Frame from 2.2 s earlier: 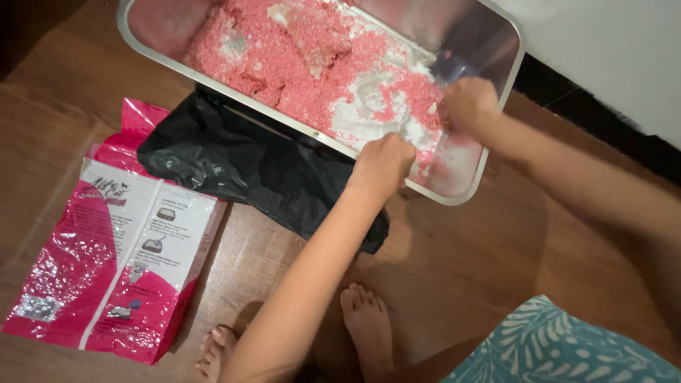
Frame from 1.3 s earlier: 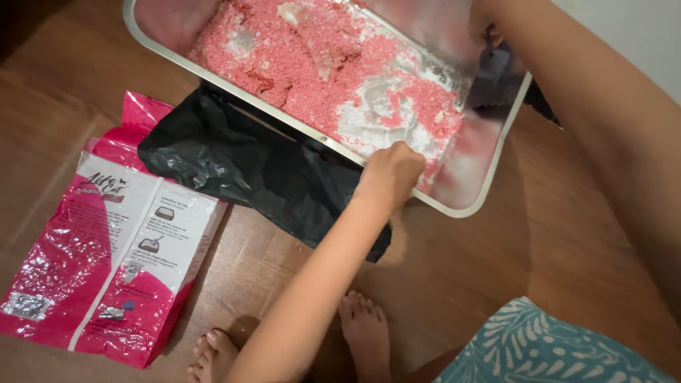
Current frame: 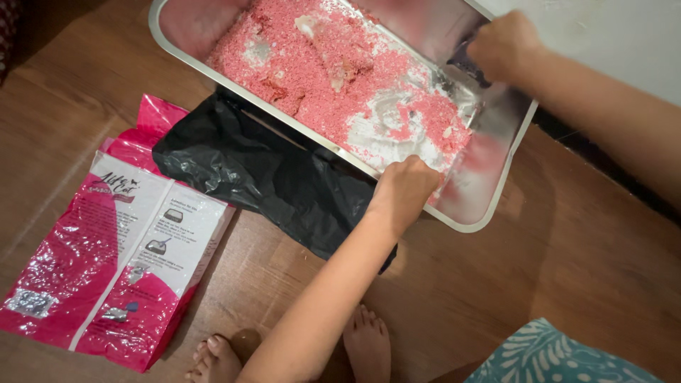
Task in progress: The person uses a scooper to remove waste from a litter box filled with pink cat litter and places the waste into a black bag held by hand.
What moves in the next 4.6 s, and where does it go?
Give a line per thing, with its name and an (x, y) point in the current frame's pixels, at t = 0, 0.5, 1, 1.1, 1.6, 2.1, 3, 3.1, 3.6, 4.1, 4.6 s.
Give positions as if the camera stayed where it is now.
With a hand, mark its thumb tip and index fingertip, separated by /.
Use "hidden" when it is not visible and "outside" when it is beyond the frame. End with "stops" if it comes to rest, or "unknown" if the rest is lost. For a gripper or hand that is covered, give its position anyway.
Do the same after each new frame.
dark purple slotted litter scoop: (468, 62) (453, 85) (436, 64) (420, 71) (392, 62) (370, 72) (390, 89) (389, 81) (365, 79) (376, 93) (380, 57)
black plastic bag: (271, 178) (271, 178) (271, 178) (271, 178) (271, 178) (271, 178) (271, 178) (271, 178) (271, 178) (271, 178) (301, 177)
left hand: (417, 185)/(425, 185) (413, 191)/(415, 193) (347, 145)/(338, 124) (315, 128)/(304, 116) (292, 127)/(276, 126) (286, 134)/(269, 130) (293, 141)/(276, 134) (296, 143)/(278, 136) (297, 147)/(282, 139) (305, 142)/(291, 135) (377, 218)/(373, 205)
right hand: (496, 68)/(498, 62) (484, 102)/(486, 103) (477, 71)/(481, 63) (461, 79)/(466, 74) (428, 77)/(431, 69) (405, 93)/(400, 94) (424, 110)/(423, 113) (423, 98)/(424, 94) (397, 101)/(394, 97) (414, 124)/(409, 118) (407, 103)/(405, 96)

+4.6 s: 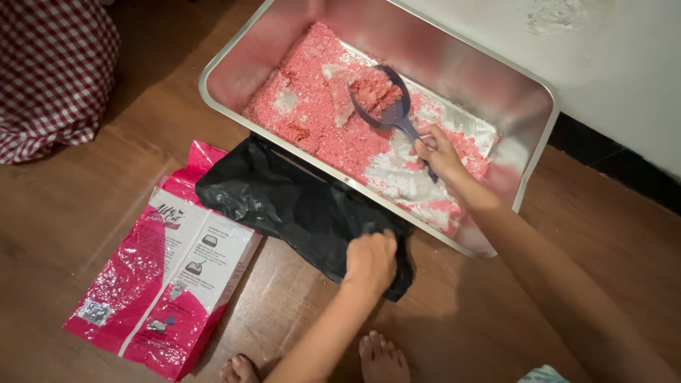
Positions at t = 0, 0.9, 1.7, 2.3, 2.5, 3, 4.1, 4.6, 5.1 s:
dark purple slotted litter scoop: (387, 104) (371, 100) (393, 92) (389, 53) (329, 115) (268, 131) (178, 129) (284, 52) (421, 125)
black plastic bag: (303, 215) (289, 192) (202, 122) (257, 135) (229, 146) (240, 169) (189, 144) (196, 139) (192, 119)
left hand: (389, 252)/(385, 239) (227, 144)/(232, 153) (101, 73)/(100, 103) (187, 76)/(194, 103) (168, 80)/(177, 105) (201, 95)/(203, 119) (76, 113)/(88, 142) (84, 87)/(91, 115) (64, 105)/(65, 129)
right hand: (415, 142)/(414, 137) (398, 137)/(396, 132) (439, 132)/(437, 121) (499, 87)/(478, 81) (441, 128)/(422, 125) (318, 119)/(334, 116) (272, 145)/(241, 128) (386, 71)/(374, 49) (466, 144)/(462, 127)

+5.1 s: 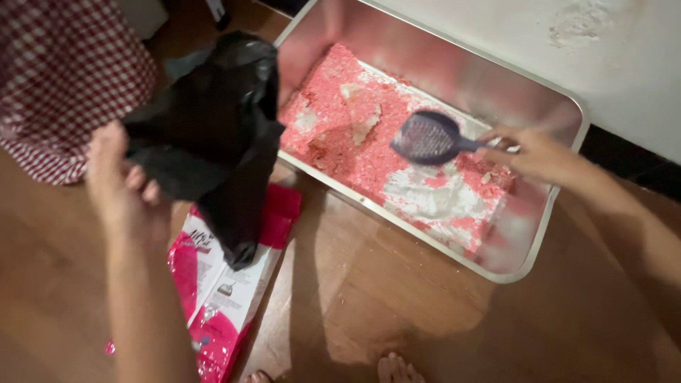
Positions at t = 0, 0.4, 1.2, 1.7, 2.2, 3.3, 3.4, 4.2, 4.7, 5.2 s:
dark purple slotted litter scoop: (434, 139) (425, 178) (395, 169) (425, 158) (414, 146) (402, 136) (392, 143) (378, 121) (368, 131) (359, 121)
black plastic bag: (218, 138) (206, 131) (223, 125) (231, 137) (235, 143) (258, 150) (263, 152) (271, 148) (269, 138) (263, 141)
left hand: (111, 128)/(110, 148) (96, 141)/(113, 180) (129, 125)/(132, 153) (136, 132)/(138, 149) (147, 133)/(147, 148) (186, 125)/(183, 144) (193, 121)/(190, 141) (217, 116)/(217, 135) (218, 117)/(220, 138) (214, 121)/(215, 143)
right hand: (480, 157)/(477, 141) (459, 181)/(457, 173) (437, 200)/(430, 186) (455, 195)/(454, 182) (448, 189)/(446, 175) (430, 175)/(431, 161) (425, 181)/(423, 168) (404, 160)/(404, 149) (403, 163)/(401, 154) (391, 159)/(390, 148)

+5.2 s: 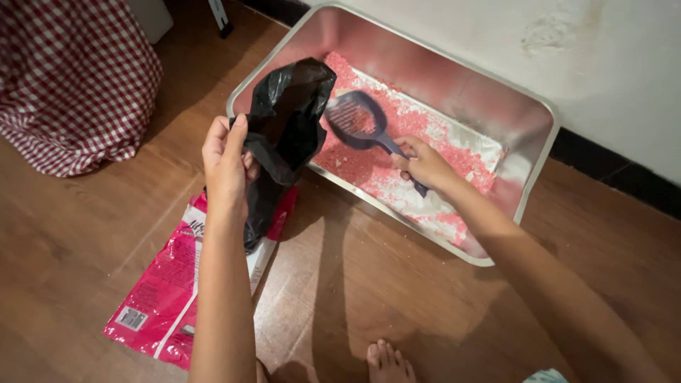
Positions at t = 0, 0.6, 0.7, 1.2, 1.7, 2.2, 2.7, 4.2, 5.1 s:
dark purple slotted litter scoop: (363, 123) (367, 112) (378, 104) (307, 128) (255, 157) (227, 133) (277, 109) (343, 154) (309, 130)
black plastic bag: (282, 136) (270, 143) (267, 143) (246, 155) (228, 153) (222, 155) (236, 156) (247, 136) (241, 138)
left hand: (240, 117)/(240, 136) (227, 122)/(227, 142) (224, 123)/(224, 143) (209, 125)/(213, 144) (205, 137)/(211, 153) (173, 137)/(183, 156) (168, 127)/(178, 146) (172, 132)/(175, 152) (154, 150)/(157, 164)
right hand: (392, 158)/(391, 149) (406, 149)/(405, 137) (425, 139)/(419, 126) (378, 137)/(381, 129) (282, 150)/(282, 140) (282, 142)/(277, 135) (342, 119)/(332, 105) (363, 164)/(360, 160) (330, 143)/(328, 140)

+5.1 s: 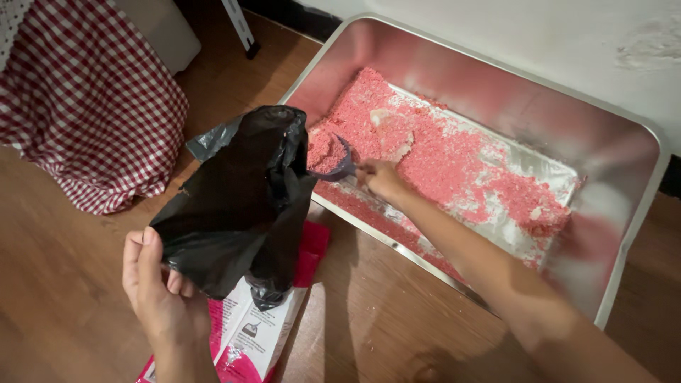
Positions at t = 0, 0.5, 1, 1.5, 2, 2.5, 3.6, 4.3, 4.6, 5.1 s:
dark purple slotted litter scoop: (334, 159) (381, 146) (437, 151) (452, 159) (479, 152) (494, 158) (460, 197) (440, 178) (437, 168) (436, 160)
black plastic bag: (247, 204) (251, 204) (272, 213) (275, 218) (275, 215) (274, 217) (275, 213) (273, 210) (275, 214) (278, 218)
left hand: (147, 234)/(151, 250) (161, 229)/(163, 242) (185, 222)/(188, 241) (193, 218)/(196, 238) (194, 217)/(196, 232) (196, 218)/(198, 238) (193, 217)/(193, 240) (189, 218)/(189, 241) (194, 216)/(197, 238) (203, 218)/(204, 243)
right hand: (357, 172)/(356, 168) (407, 175)/(402, 170) (461, 186)/(459, 180) (470, 194)/(470, 187) (499, 196)/(503, 176) (520, 186)/(524, 171) (485, 211)/(481, 203) (468, 210)/(469, 197) (466, 207)/(464, 193) (468, 201)/(468, 186)

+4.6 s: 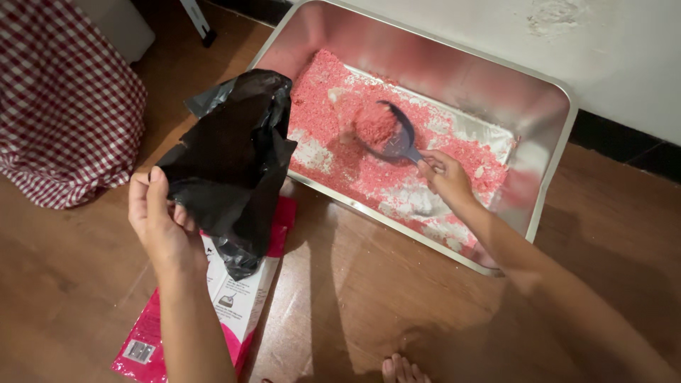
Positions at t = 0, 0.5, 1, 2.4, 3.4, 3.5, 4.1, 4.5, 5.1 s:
dark purple slotted litter scoop: (389, 134) (387, 126) (399, 115) (380, 120) (275, 150) (253, 170) (205, 180) (185, 184) (315, 111)
black plastic bag: (234, 168) (238, 172) (240, 171) (228, 169) (202, 187) (197, 189) (212, 220) (177, 202) (202, 184)
left hand: (154, 170)/(158, 191) (163, 173)/(165, 196) (167, 172)/(169, 195) (165, 174)/(169, 207) (162, 179)/(169, 208) (162, 179)/(168, 210) (166, 187)/(179, 211) (106, 188)/(119, 215) (141, 178)/(149, 205)
right hand: (417, 167)/(415, 157) (417, 160)/(418, 148) (415, 154)/(417, 143) (419, 150)/(417, 138) (354, 153)/(346, 143) (320, 162)/(317, 156) (213, 179)/(238, 170) (236, 165)/(246, 165) (391, 129)/(379, 115)

